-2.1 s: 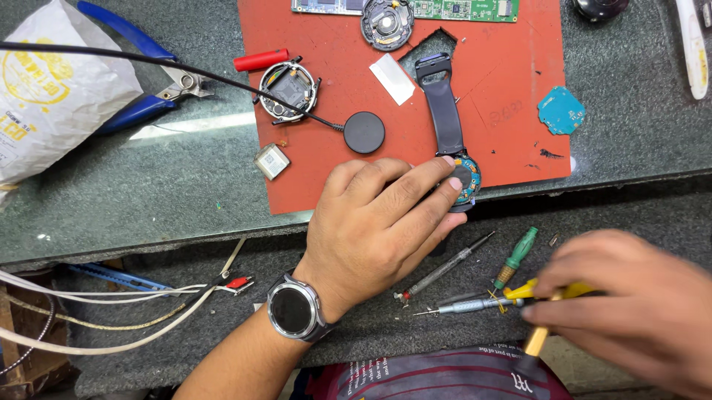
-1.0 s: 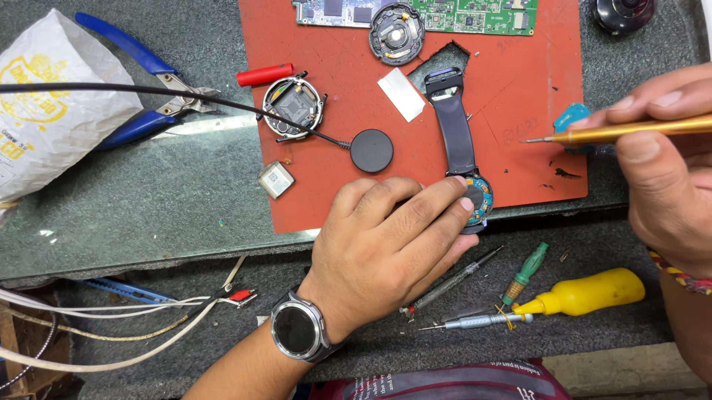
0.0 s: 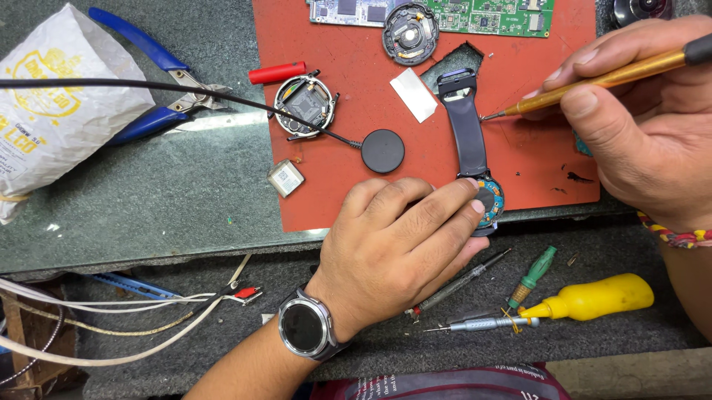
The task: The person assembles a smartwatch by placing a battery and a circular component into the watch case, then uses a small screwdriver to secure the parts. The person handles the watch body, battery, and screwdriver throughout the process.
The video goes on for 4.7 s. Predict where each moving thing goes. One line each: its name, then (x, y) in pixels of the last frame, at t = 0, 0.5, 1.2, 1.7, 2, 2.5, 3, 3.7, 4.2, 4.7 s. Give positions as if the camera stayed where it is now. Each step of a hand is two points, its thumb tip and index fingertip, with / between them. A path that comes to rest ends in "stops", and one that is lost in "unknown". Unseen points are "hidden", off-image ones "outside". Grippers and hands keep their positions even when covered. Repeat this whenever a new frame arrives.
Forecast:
gold precision screwdriver with black cap: (617, 77) (634, 88) (632, 99) (631, 104) (648, 89) (508, 116) (484, 123) (556, 224) (573, 234) (581, 244)
left hand: (479, 245)/(475, 206) (489, 251)/(476, 209) (480, 232)/(472, 209) (466, 226)/(468, 203) (468, 233)/(471, 210) (482, 253)/(477, 219) (482, 245)/(482, 211) (479, 242)/(477, 210) stops
right hand: (572, 93)/(599, 71) (639, 97)/(636, 91) (597, 105)/(615, 96) (596, 111)/(614, 97) (551, 117)/(567, 92) (494, 130)/(492, 99) (490, 141)/(487, 102) (522, 224)/(518, 194) (547, 234)/(514, 197) (535, 225)/(515, 204)

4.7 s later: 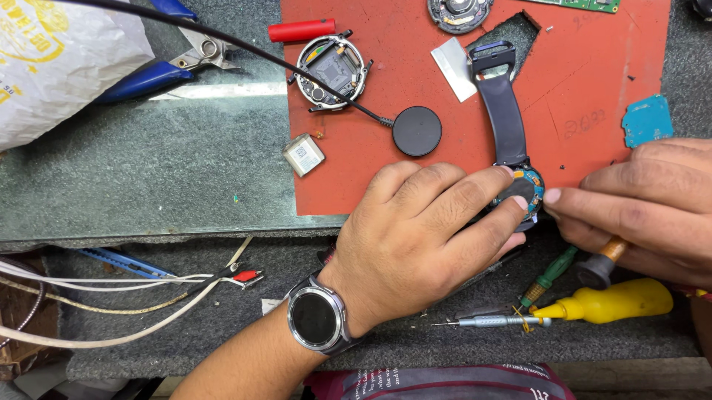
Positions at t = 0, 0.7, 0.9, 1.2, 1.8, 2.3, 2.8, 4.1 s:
gold precision screwdriver with black cap: (615, 247) (628, 242) (636, 239) (617, 246) (615, 250) (614, 253) (634, 249) (640, 205)
right hand: (563, 222)/(548, 199) (560, 218)/(548, 197) (558, 216)/(550, 195) (560, 223)/(544, 199) (559, 224)/(544, 198) (568, 233)/(537, 202) (575, 219)/(555, 198) (635, 228)/(670, 207)

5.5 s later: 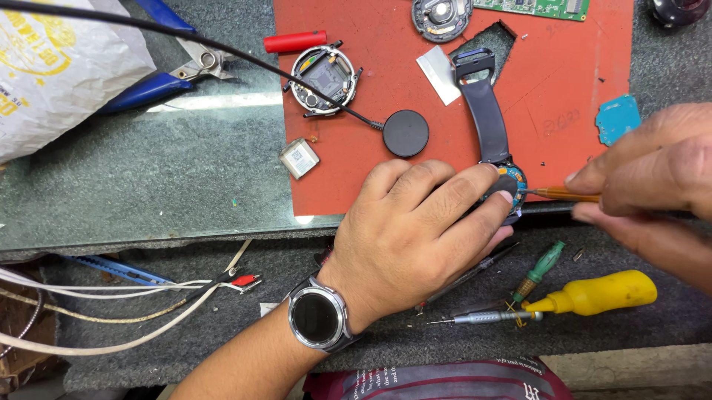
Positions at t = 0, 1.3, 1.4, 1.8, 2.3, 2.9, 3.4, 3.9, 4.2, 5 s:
gold precision screwdriver with black cap: (590, 198) (636, 195) (631, 196) (652, 219) (661, 206) (658, 211) (654, 238) (655, 196) (671, 174) (664, 227)
right hand: (565, 218)/(587, 199) (610, 208)/(622, 184) (608, 211)/(626, 196) (639, 227)/(645, 206) (620, 217)/(618, 200) (639, 179)/(653, 142) (647, 203)/(653, 170) (633, 169)/(652, 133) (609, 166)/(598, 164) (622, 183)/(628, 173)

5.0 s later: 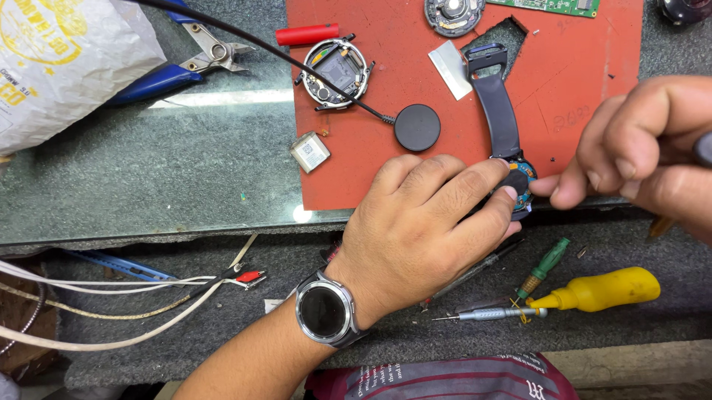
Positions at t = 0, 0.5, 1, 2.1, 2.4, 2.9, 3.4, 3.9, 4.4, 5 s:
gold precision screwdriver with black cap: (665, 222) (650, 192) (668, 197) (640, 202) (613, 210) (619, 201) (596, 168) (614, 197) (586, 185) (692, 221)
right hand: (623, 180)/(630, 169) (615, 163)/(615, 149) (639, 156)/(661, 115) (563, 200)/(557, 177) (548, 202)/(540, 176) (552, 198)/(529, 176) (544, 190)/(545, 175) (568, 194)/(531, 173) (557, 192)/(533, 175) (653, 172)/(636, 160)

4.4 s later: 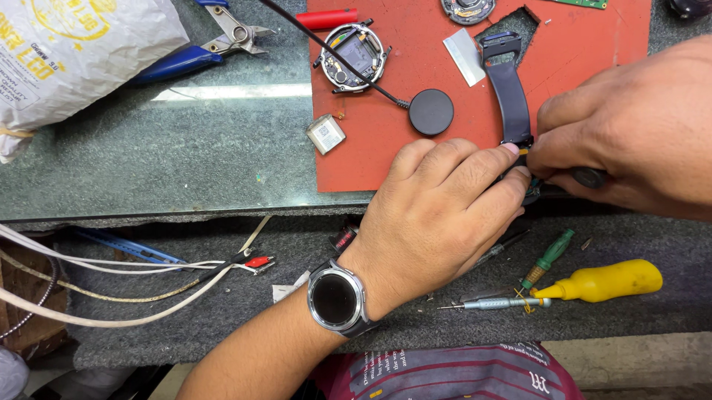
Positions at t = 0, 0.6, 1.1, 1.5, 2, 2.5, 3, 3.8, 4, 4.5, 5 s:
gold precision screwdriver with black cap: (590, 177) (691, 216) (659, 174) (650, 174) (647, 175) (632, 164) (588, 172) (615, 170) (668, 93) (606, 97) (644, 86)
open smartwatch with dark strap: (522, 163) (521, 165) (522, 167) (522, 164) (521, 164) (519, 164) (519, 165) (522, 167) (522, 168) (520, 165) (579, 123)
right hand: (561, 183)/(538, 167) (654, 169)/(637, 157) (644, 180)/(667, 153) (624, 180)/(649, 166) (624, 183)/(649, 174) (625, 184)/(657, 173) (627, 220)/(605, 178) (641, 193)/(629, 167) (632, 190)/(634, 146) (506, 197)/(568, 111) (595, 130)/(607, 103)

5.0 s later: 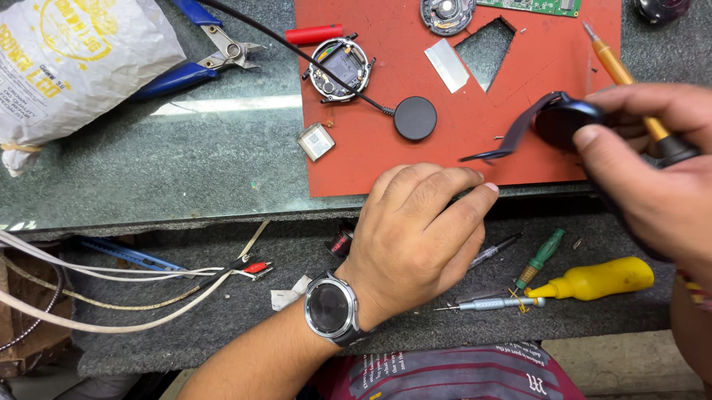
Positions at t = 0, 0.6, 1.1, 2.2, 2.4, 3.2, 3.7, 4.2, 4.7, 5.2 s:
gold precision screwdriver with black cap: (629, 87) (617, 133) (570, 171) (625, 174) (627, 190) (655, 174) (621, 152) (617, 148) (627, 153) (626, 161)
open smartwatch with dark strap: (568, 124) (548, 177) (470, 200) (481, 211) (481, 213) (504, 263) (463, 205) (477, 226) (480, 228) (485, 232)
left hand: (475, 222)/(492, 190) (500, 248)/(493, 183) (472, 233)/(468, 166) (472, 232)/(472, 186) (475, 231)/(477, 188) (474, 267)/(497, 244) (459, 222)/(454, 179) (464, 233)/(473, 199) (470, 235)/(477, 201) (474, 243)/(485, 204)
right hand: (584, 131)/(595, 104) (546, 217)/(562, 166) (529, 239)/(550, 198) (496, 233)/(564, 229) (497, 234)/(563, 239) (524, 244)/(610, 217) (506, 235)/(573, 207) (494, 236)/(575, 206) (498, 234)/(578, 212) (505, 233)/(578, 224)

